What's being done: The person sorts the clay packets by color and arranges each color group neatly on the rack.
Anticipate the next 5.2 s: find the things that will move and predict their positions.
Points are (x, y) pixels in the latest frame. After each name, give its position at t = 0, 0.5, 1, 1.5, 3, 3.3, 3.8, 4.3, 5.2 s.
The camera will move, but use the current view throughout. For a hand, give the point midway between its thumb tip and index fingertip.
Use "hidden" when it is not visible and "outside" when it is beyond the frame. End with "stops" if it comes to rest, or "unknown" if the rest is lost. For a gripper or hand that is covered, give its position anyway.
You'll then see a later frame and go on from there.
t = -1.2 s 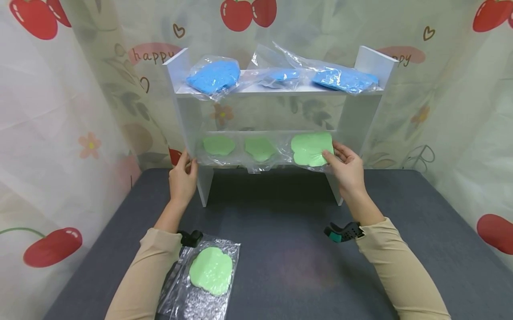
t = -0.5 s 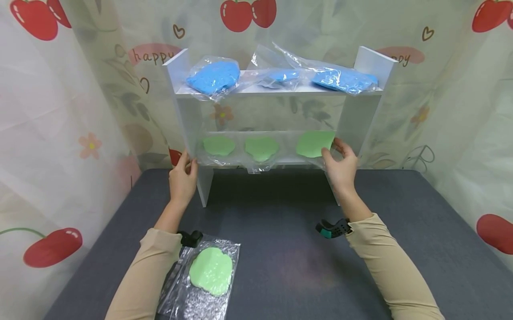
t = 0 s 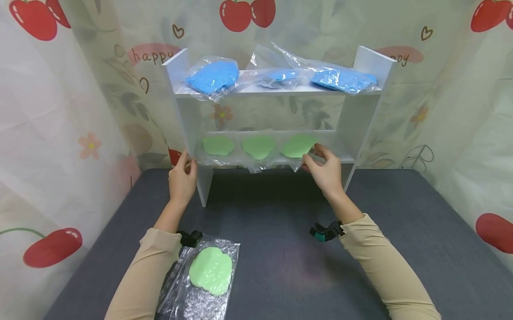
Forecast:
green clay in clear bag: (208, 275) (208, 275) (208, 275) (208, 275) (208, 275) (208, 274) (208, 273) (212, 274) (229, 263)
right hand: (308, 149) (299, 154) (301, 163) (277, 192) (223, 247) (219, 251) (220, 252) (224, 253) (242, 239)

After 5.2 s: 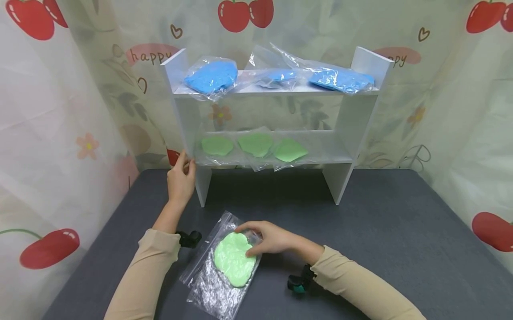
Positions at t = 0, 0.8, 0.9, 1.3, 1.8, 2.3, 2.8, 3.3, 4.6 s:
green clay in clear bag: (228, 263) (248, 238) (250, 235) (256, 225) (267, 200) (280, 174) (303, 148) (315, 143) (320, 145)
right hand: (241, 239) (261, 217) (264, 215) (272, 204) (289, 183) (301, 165) (320, 148) (329, 144) (329, 148)

